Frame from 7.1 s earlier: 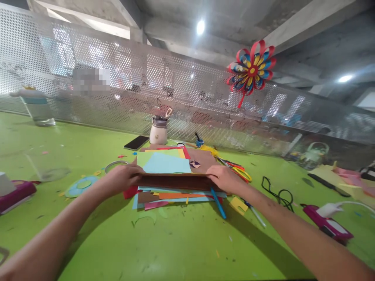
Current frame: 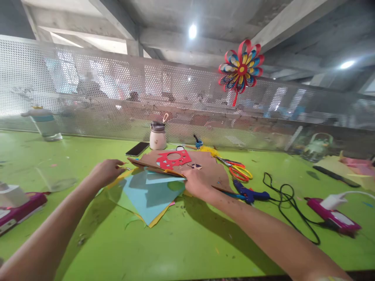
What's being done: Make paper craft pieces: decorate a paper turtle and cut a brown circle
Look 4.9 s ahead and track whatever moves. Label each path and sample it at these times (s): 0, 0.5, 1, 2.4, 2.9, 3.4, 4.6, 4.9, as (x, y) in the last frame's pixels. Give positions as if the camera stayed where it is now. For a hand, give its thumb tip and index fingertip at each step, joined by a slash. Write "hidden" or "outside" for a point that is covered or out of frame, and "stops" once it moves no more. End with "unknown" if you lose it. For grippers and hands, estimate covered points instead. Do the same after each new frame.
large folded brown paper: (186, 165) (187, 166) (185, 169) (182, 177) (177, 180) (178, 178) (175, 173) (177, 173)
left hand: (130, 168)/(126, 165) (142, 163)/(140, 159) (133, 149)/(130, 147) (179, 188)/(178, 190) (179, 192)/(181, 196) (179, 194)/(181, 197) (175, 185)/(175, 189) (175, 184)/(177, 187)

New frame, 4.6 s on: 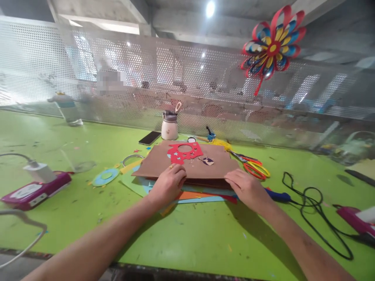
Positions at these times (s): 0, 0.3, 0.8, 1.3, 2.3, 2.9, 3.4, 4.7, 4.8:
large folded brown paper: (187, 164) (189, 163) (193, 162) (194, 159) (194, 161) (192, 161) (194, 162) (190, 168) (193, 170)
left hand: (186, 176)/(187, 179) (188, 175)/(189, 177) (186, 165)/(187, 169) (185, 156)/(184, 158) (183, 160)/(183, 162) (184, 163)/(185, 165) (184, 172)/(181, 182) (181, 184)/(179, 190) (171, 172)/(168, 174)
right hand: (228, 179)/(224, 181) (231, 177)/(226, 176) (240, 170)/(233, 167) (220, 191)/(218, 186) (222, 188)/(222, 191) (231, 176)/(230, 182) (256, 160)/(248, 166) (242, 161)/(243, 162) (229, 157)/(230, 155)

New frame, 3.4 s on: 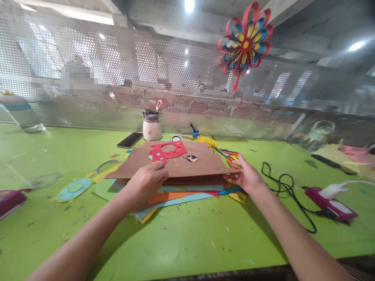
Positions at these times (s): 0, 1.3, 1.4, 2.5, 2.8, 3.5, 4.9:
large folded brown paper: (176, 164) (173, 170) (176, 172) (172, 170) hidden hidden (170, 169)
small purple and white trinket: (192, 158) (192, 158) (192, 158) (189, 158) (192, 151) (193, 152) (199, 150)
left hand: (164, 175)/(162, 186) (164, 188)/(161, 195) (152, 176)/(150, 179) (133, 169)/(129, 166) unknown
right hand: (236, 155)/(230, 161) (224, 157)/(226, 158) (213, 154)/(213, 152) (189, 162)/(187, 155) (192, 154)/(191, 149) (199, 157)/(198, 152) (216, 148)/(217, 149)

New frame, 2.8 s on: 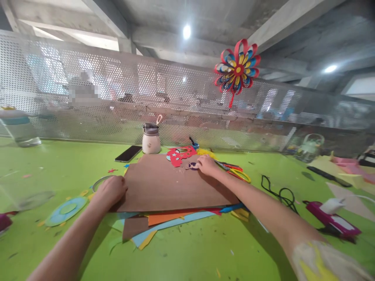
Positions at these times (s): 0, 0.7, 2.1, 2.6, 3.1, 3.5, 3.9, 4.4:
large folded brown paper: hidden hidden (170, 183) (178, 176) (179, 180) (181, 240) (184, 251) (180, 215)
small purple and white trinket: (193, 165) (194, 167) (205, 168) stops
right hand: (192, 168)/(191, 163) (199, 171)/(198, 165) (216, 162)/(217, 162) (228, 156)/(225, 155) (260, 185)/(253, 176) (278, 225)/(271, 224) (282, 263)/(271, 243) (279, 253)/(266, 248)

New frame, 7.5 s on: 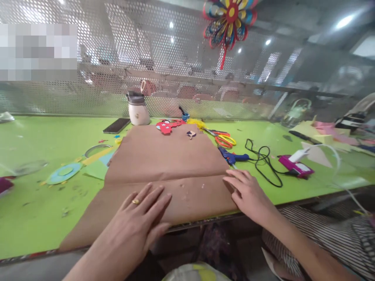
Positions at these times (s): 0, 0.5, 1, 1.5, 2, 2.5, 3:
large folded brown paper: (164, 176) (164, 179) (169, 175) (166, 169) (168, 169) (168, 149) (166, 132)
left hand: (162, 221)/(166, 197) (164, 234)/(172, 204) unknown
right hand: (237, 190)/(223, 180) (200, 139)/(200, 136) (168, 139)/(168, 138) (172, 113)/(173, 111) (171, 113)/(171, 110) (178, 70)/(179, 73) (182, 37)/(188, 51)

